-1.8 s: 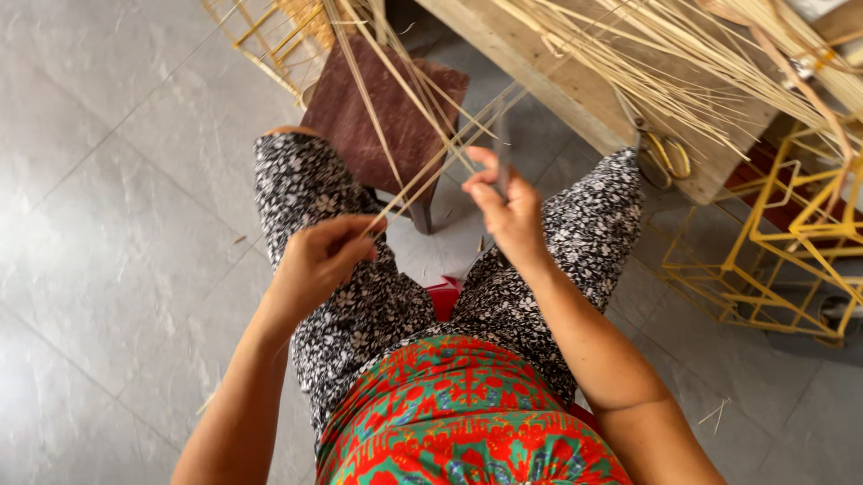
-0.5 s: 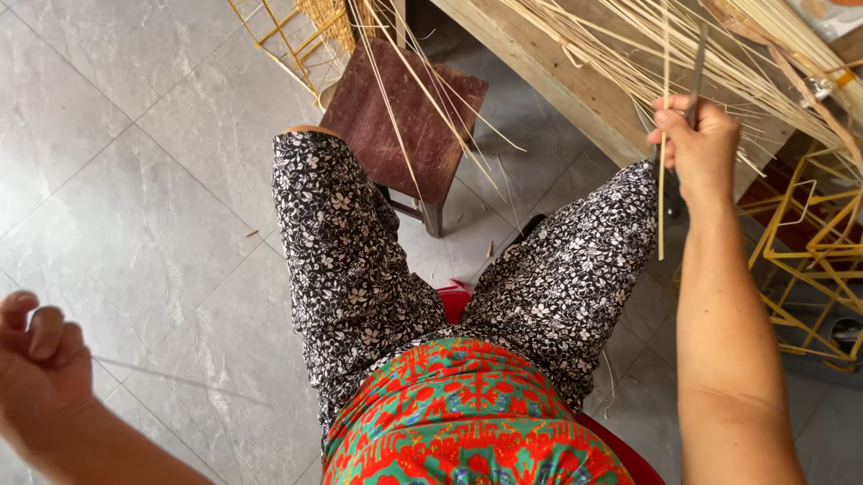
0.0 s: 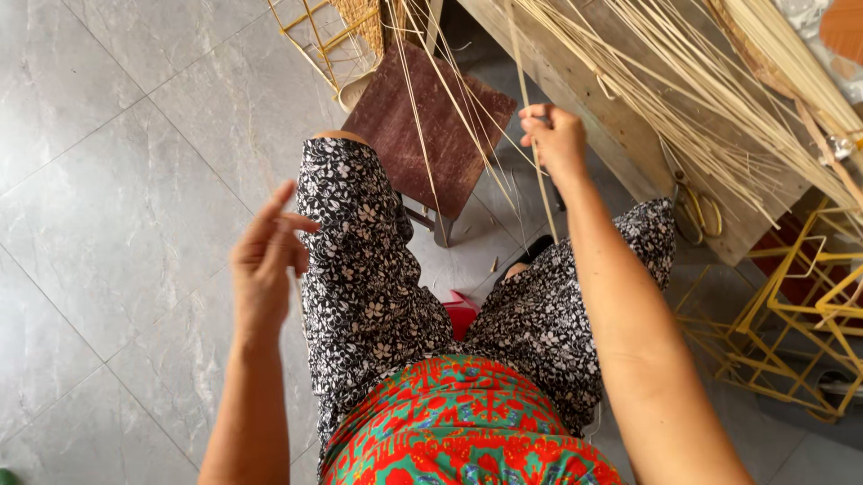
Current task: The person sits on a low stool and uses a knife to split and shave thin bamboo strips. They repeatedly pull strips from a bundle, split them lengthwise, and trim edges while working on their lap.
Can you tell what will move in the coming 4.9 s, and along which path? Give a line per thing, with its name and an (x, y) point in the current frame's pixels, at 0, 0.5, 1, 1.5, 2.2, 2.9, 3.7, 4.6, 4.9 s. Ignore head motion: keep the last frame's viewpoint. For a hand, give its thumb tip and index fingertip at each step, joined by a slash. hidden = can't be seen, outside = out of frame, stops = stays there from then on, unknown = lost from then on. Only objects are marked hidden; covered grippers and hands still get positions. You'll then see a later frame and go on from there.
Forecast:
black-handled knife: (546, 124) (462, 103) (483, 179) (693, 179) (790, 250) (669, 230) (503, 264) (578, 273) (560, 301)
thin bamboo strip: (293, 256) (339, 151) (425, 180) (470, 207) (584, 221) (509, 210) (403, 195) (358, 232) (357, 274)
thin bamboo strip: (527, 115) (454, 94) hidden hidden hidden hidden hidden hidden hidden
left hand: (287, 224)/(288, 190) (327, 208)/(341, 185) (400, 214)/(419, 191) (211, 324)/(224, 313) (168, 281)/(166, 282) (56, 136)/(59, 126) (371, 151)/(334, 106) (470, 256)/(507, 227) (477, 273)/(519, 242)
right hand: (523, 120)/(519, 111) (446, 113)/(448, 103) (469, 180)/(440, 171) (665, 153)/(658, 142) (777, 215)/(786, 200) (643, 201)/(633, 187) (482, 266)/(465, 278) (603, 289)/(554, 239) (586, 314)/(565, 246)

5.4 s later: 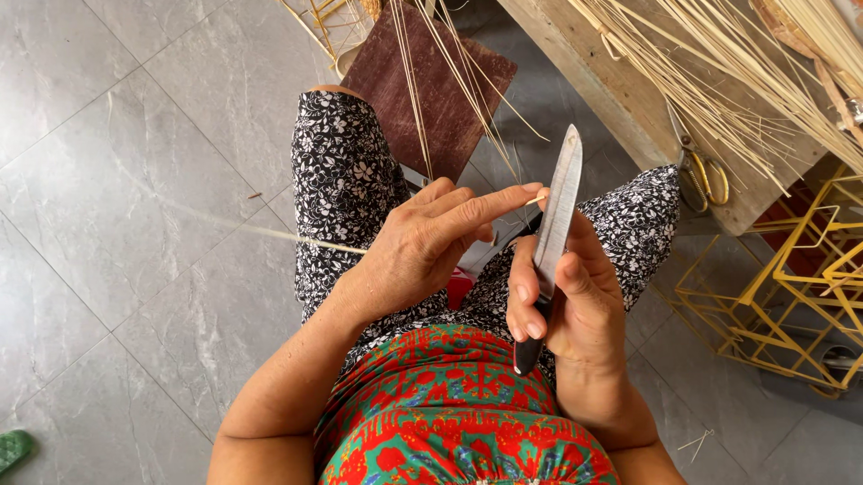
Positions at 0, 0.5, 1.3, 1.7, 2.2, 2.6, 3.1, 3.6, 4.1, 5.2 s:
black-handled knife: (549, 249) (547, 251) (550, 255) (546, 251) (548, 248) (543, 248) (504, 248) (504, 245) (505, 248) (527, 243)
thin bamboo strip: (317, 242) (303, 253) (297, 264) (299, 264) (301, 265) (304, 268) (356, 284) (376, 291) (356, 285) (322, 282)
left hand: (472, 236)/(527, 182) (478, 237)/(527, 181) (478, 233)/(534, 188) (477, 230)/(532, 185) (480, 230)/(535, 184) (483, 239)/(530, 186) (456, 227)/(488, 203) (455, 221)/(471, 200) (455, 224)/(470, 208) (471, 232)/(487, 209)
right hand: (579, 260)/(549, 195) (579, 261)/(549, 196) (576, 269)/(562, 200) (573, 261)/(560, 192) (574, 255)/(559, 189) (569, 256)/(552, 190) (529, 264)/(506, 212) (530, 255)/(491, 213) (536, 253)/(498, 207) (551, 230)/(529, 199)

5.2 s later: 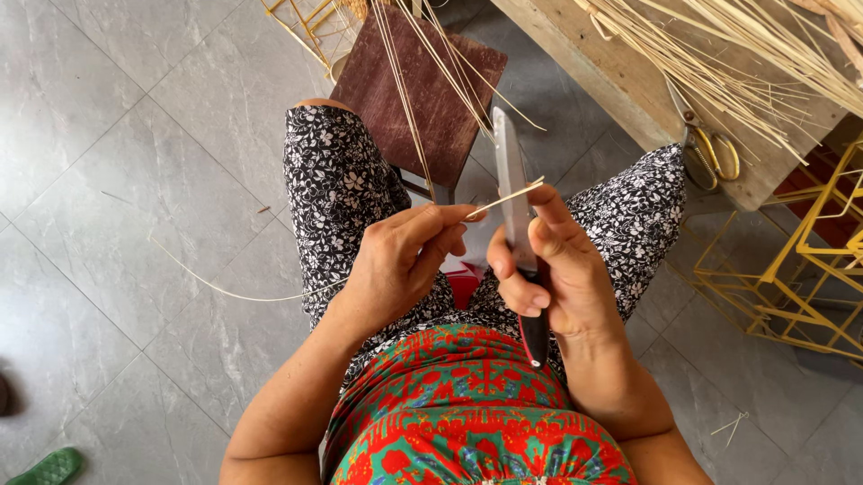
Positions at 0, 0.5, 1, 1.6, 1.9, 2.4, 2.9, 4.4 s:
black-handled knife: (519, 237) (506, 239) (479, 241) (441, 244) (458, 233) (423, 251) (430, 247) (417, 255)
thin bamboo strip: (310, 292) (323, 268) (277, 272) (407, 207) (473, 156) (439, 166) (442, 177) (426, 190)
left hand: (460, 230)/(474, 206) (449, 223)/(467, 202) (476, 200)/(473, 164) (527, 104)/(507, 49) (464, 170)/(459, 162) (512, 70)/(509, 82) unknown
right hand: (542, 222)/(517, 191) (527, 224)/(499, 192) (500, 211)/(470, 184) (445, 215)/(422, 202) (461, 200)/(433, 175) (418, 224)/(402, 217) (426, 217)/(408, 210) (411, 226)/(394, 220)

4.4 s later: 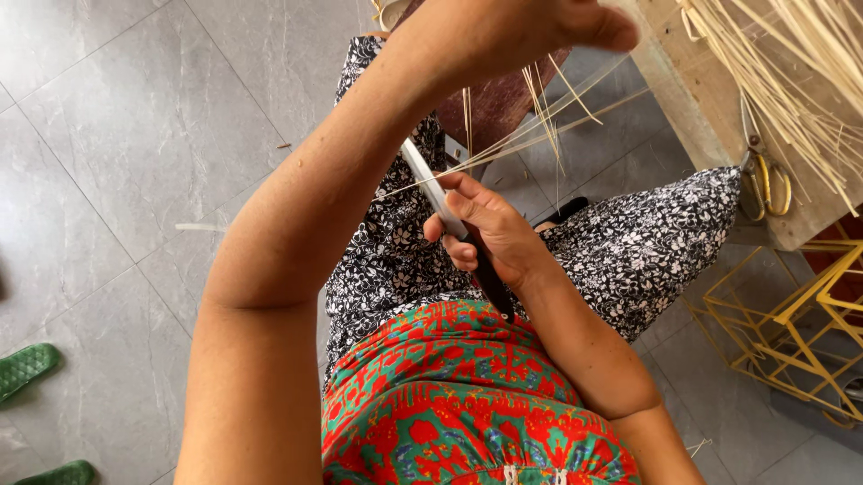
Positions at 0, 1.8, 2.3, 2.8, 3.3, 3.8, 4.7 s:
black-handled knife: (453, 224) (486, 203) (431, 228) (450, 207) (448, 210) (429, 225) hidden
thin bamboo strip: (479, 159) (441, 151) (483, 112) (486, 121) (482, 116) (492, 91) (443, 76)
left hand: (598, 41)/(563, 21) (485, 145)/(484, 127) unknown
right hand: (455, 193)/(436, 183) (485, 160)/(462, 132) (426, 192)/(407, 182) (449, 175)/(428, 162) (443, 173)/(422, 159) (422, 185)/(399, 173) (399, 267)/(380, 249)

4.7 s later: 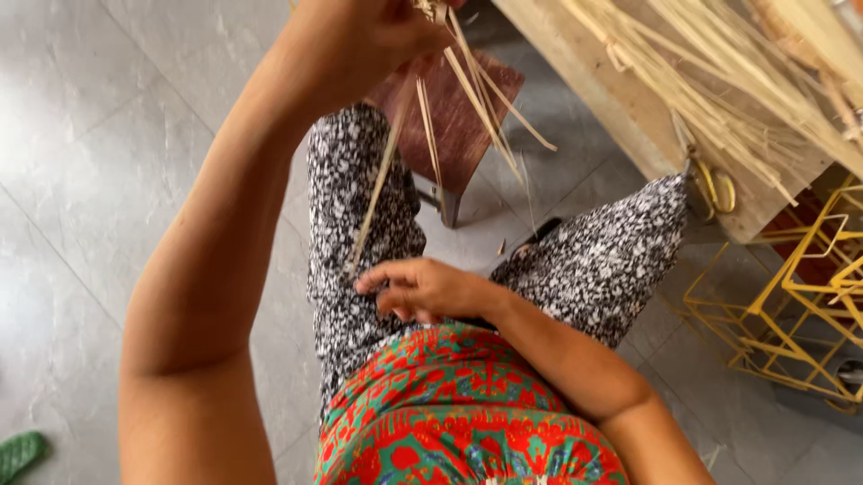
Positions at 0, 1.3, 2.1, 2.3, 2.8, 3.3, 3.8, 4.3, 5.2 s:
black-handled knife: hidden outside outside outside outside outside (455, 16) (475, 13) (462, 86)
thin bamboo strip: (398, 128) (585, 12) (558, 29) (491, 20) (463, 25) outside (465, 59) (460, 36) (435, 51)
left hand: (434, 34)/(445, 13) outside/(2, 204) outside (445, 34)/(434, 7) (473, 48)/(479, 52) outside (465, 108)/(464, 115) (475, 98)/(456, 97) (438, 76)/(435, 72)
right hand: (382, 302)/(363, 287) (766, 3)/(761, 3) outside outside outside outside (442, 1)/(436, 3) outside (425, 57)/(427, 62)

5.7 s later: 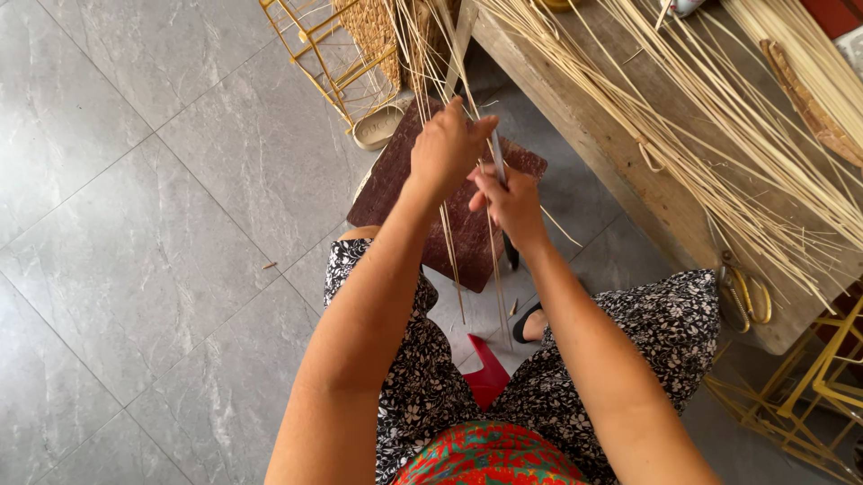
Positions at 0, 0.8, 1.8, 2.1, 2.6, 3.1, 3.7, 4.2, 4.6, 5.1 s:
black-handled knife: (503, 189) (509, 229) (485, 200) (501, 204) (750, 178) (735, 150) (793, 166) (754, 179) (765, 165) (657, 183)
thin bamboo strip: hidden hidden hidden hidden hidden (637, 88) (731, 75) (638, 65) (619, 40) (615, 16)
left hand: (490, 120)/(461, 112) outside (448, 23)/(438, 6) (457, 13)/(455, 8) (531, 15)/(544, 4) (562, 32)/(576, 23) (605, 92)/(608, 82) outside outside (614, 27)/(634, 10)
right hand: (480, 174)/(474, 176) (486, 220)/(477, 221) (453, 168)/(451, 165) (483, 188)/(479, 184) (739, 153)/(734, 142) (715, 145)/(718, 144) (766, 142)/(766, 139) (714, 169)/(712, 163) (741, 140)/(734, 134) (658, 156)/(656, 99)

